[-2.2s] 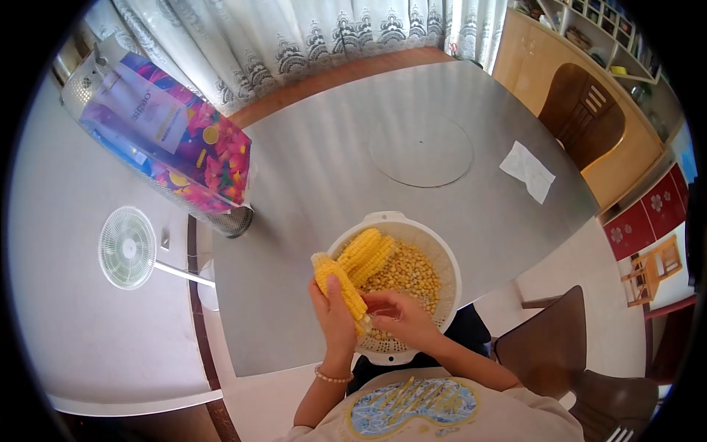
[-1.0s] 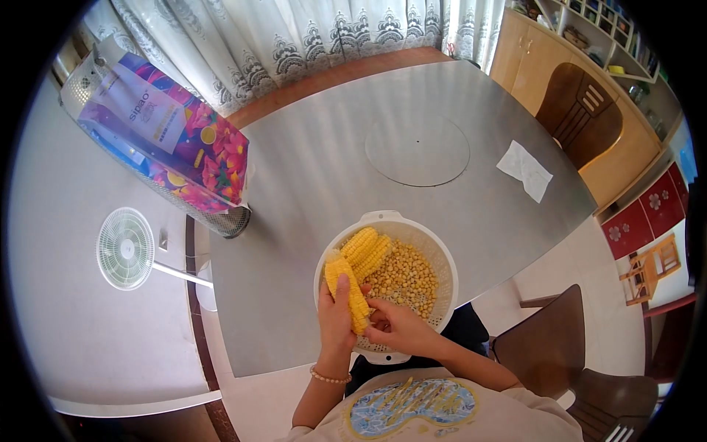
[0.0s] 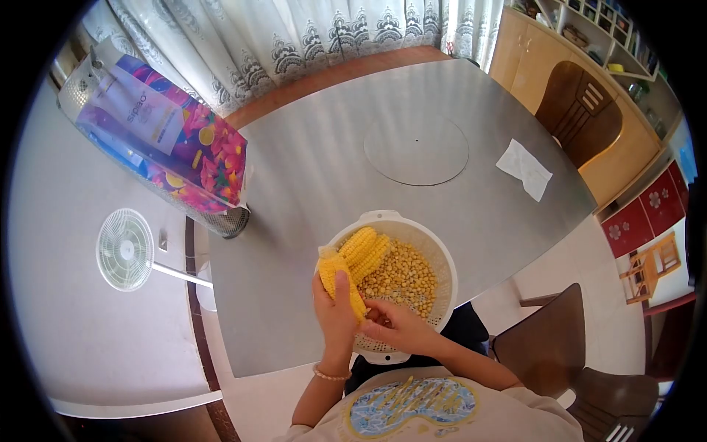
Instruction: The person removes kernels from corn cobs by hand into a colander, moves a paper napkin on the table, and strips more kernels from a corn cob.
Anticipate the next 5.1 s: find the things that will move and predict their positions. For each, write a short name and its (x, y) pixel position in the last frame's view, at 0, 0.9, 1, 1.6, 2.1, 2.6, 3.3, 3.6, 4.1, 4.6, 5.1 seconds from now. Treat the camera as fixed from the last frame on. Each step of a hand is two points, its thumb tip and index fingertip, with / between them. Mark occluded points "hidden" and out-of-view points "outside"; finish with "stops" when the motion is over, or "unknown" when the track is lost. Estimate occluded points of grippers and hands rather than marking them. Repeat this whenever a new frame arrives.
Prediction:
yellow corn cob: (342, 286) (348, 289) (340, 287) (369, 279) (372, 274) (340, 280) (340, 276) (351, 276) (353, 281) (350, 283) (359, 286)
left hand: (339, 273)/(332, 263) (344, 276)/(339, 266) (339, 275)/(334, 265) (366, 265)/(357, 255) (375, 263)/(361, 253) (334, 270)/(334, 263) (331, 267)/(331, 260) (352, 267)/(333, 252) (348, 270)/(337, 258) (338, 270)/(338, 258) (335, 274)/(359, 267)
right hand: (364, 328)/(358, 307) (375, 318)/(365, 305) (370, 324)/(360, 303) (392, 313)/(385, 295) (392, 311)/(390, 298) (361, 316)/(358, 295) (362, 323)/(362, 289) (374, 319)/(374, 293) (372, 318)/(374, 294) (378, 305)/(374, 291) (382, 295)/(369, 303)

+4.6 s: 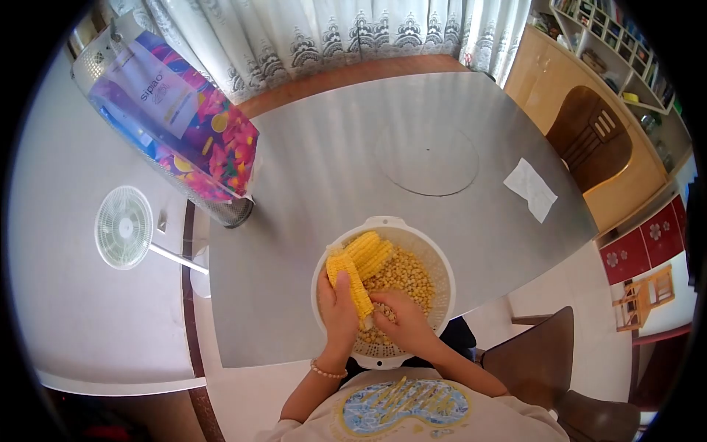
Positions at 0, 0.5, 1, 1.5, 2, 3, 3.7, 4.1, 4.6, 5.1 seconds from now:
yellow corn cob: (350, 286) (359, 290) (385, 302) (403, 281) (403, 285) (409, 289) stops
left hand: (340, 273)/(340, 260) (337, 276)/(360, 271) (360, 285)/(382, 281) (388, 302)/(388, 302) (385, 312)/(385, 303) (400, 324)/(388, 317) (385, 319)/(383, 312) (385, 316)/(384, 311) (388, 306)/(398, 304) (377, 309)/(390, 298)
right hand: (376, 311)/(374, 296) (382, 302)/(367, 307) (377, 284)/(372, 282) (403, 259)/(401, 257) (405, 263)/(402, 261) (404, 272)/(407, 266) (403, 274)/(412, 263) (406, 269)/(409, 263) (409, 278)/(406, 270) (417, 276)/(407, 271)

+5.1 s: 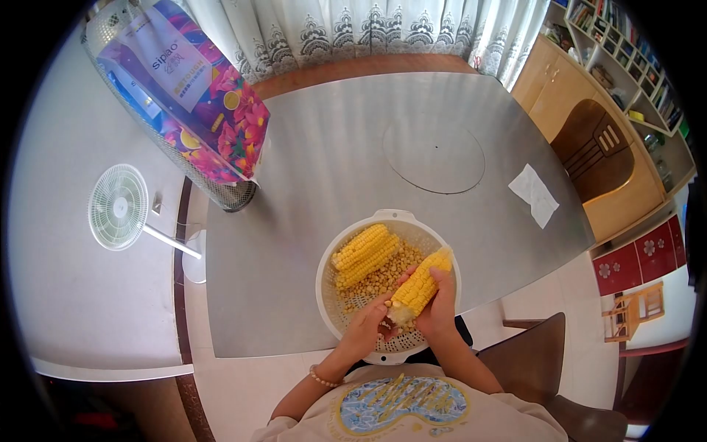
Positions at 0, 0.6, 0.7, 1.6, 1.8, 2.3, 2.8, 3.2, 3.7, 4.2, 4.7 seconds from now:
left hand: (386, 303)/(398, 292) (379, 299)/(384, 288) (380, 298)/(378, 276) (393, 310)/(398, 295) (389, 307)/(396, 296) (398, 314)/(391, 303) (399, 313)/(393, 283) (394, 311)/(394, 286) (394, 315)/(390, 294) (401, 309)/(397, 296) (399, 313)/(396, 292)

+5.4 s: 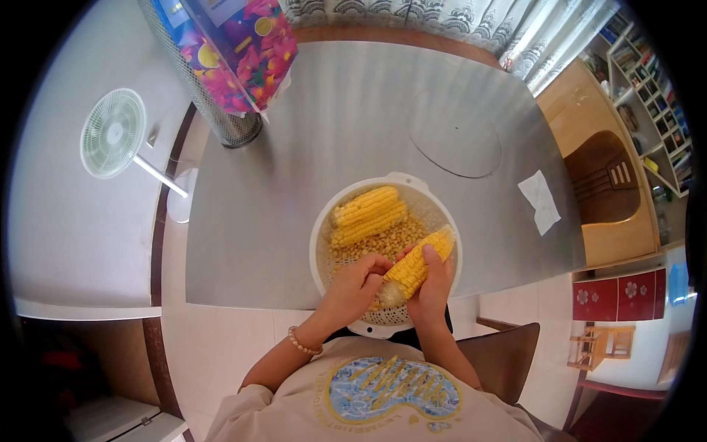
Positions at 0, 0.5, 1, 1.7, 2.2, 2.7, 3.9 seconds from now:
left hand: (383, 281)/(386, 263) (394, 283)/(393, 266) (399, 292)/(395, 261) (408, 294)/(394, 260) (396, 291)/(390, 265) (401, 292)/(391, 264) (388, 273)/(386, 243)

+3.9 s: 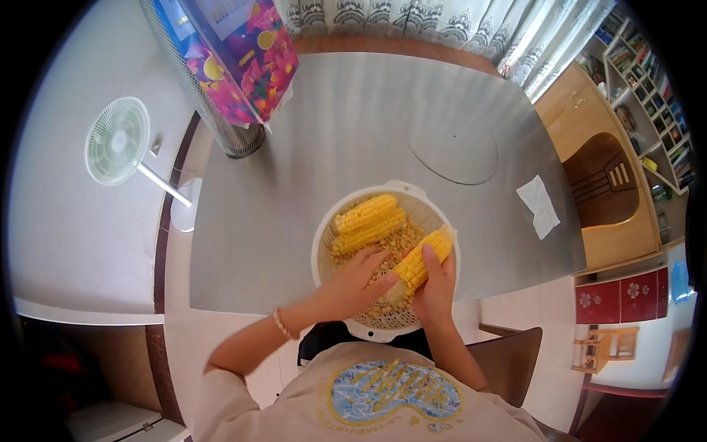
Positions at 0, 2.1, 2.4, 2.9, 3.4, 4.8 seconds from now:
yellow corn cob: (421, 263) (389, 226) (376, 243) (382, 238) (384, 256) (357, 242)
left hand: (387, 277)/(385, 248) (385, 238)/(389, 245) (374, 256)/(381, 253) (371, 259)/(376, 250) (383, 256)/(394, 247) (349, 239)/(353, 230)
right hand: (428, 246)/(430, 234) (350, 340)/(343, 312) (421, 272)/(419, 262) (407, 265)/(397, 254) (393, 293)/(384, 266) (371, 282)/(368, 256)

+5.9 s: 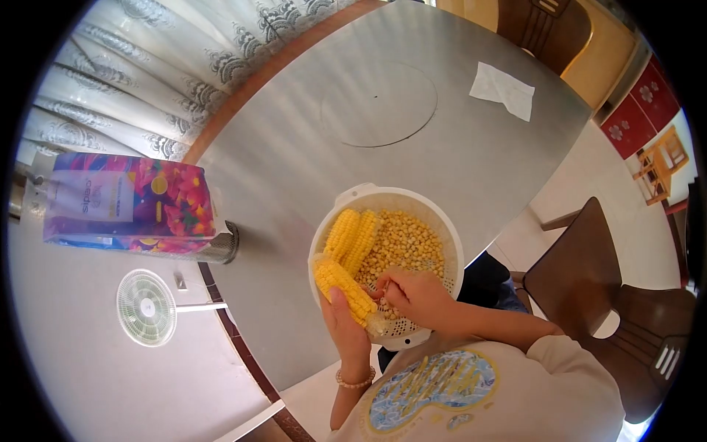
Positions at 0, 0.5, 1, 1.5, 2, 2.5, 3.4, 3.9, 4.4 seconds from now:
left hand: (331, 288)/(346, 275) (321, 291)/(342, 278) (328, 289)/(335, 278) (330, 288)/(336, 277) (330, 293)/(335, 279) (318, 296)/(334, 283) (324, 295)/(338, 283) (314, 297)/(341, 284) (322, 295)/(348, 283)
right hand: (381, 292)/(382, 282) (372, 300)/(369, 285) (368, 323)/(365, 290) (376, 308)/(367, 286) (378, 309)/(373, 291) (371, 315)/(365, 295) (379, 304)/(371, 289) (374, 304)/(369, 283) (371, 319)/(367, 294)

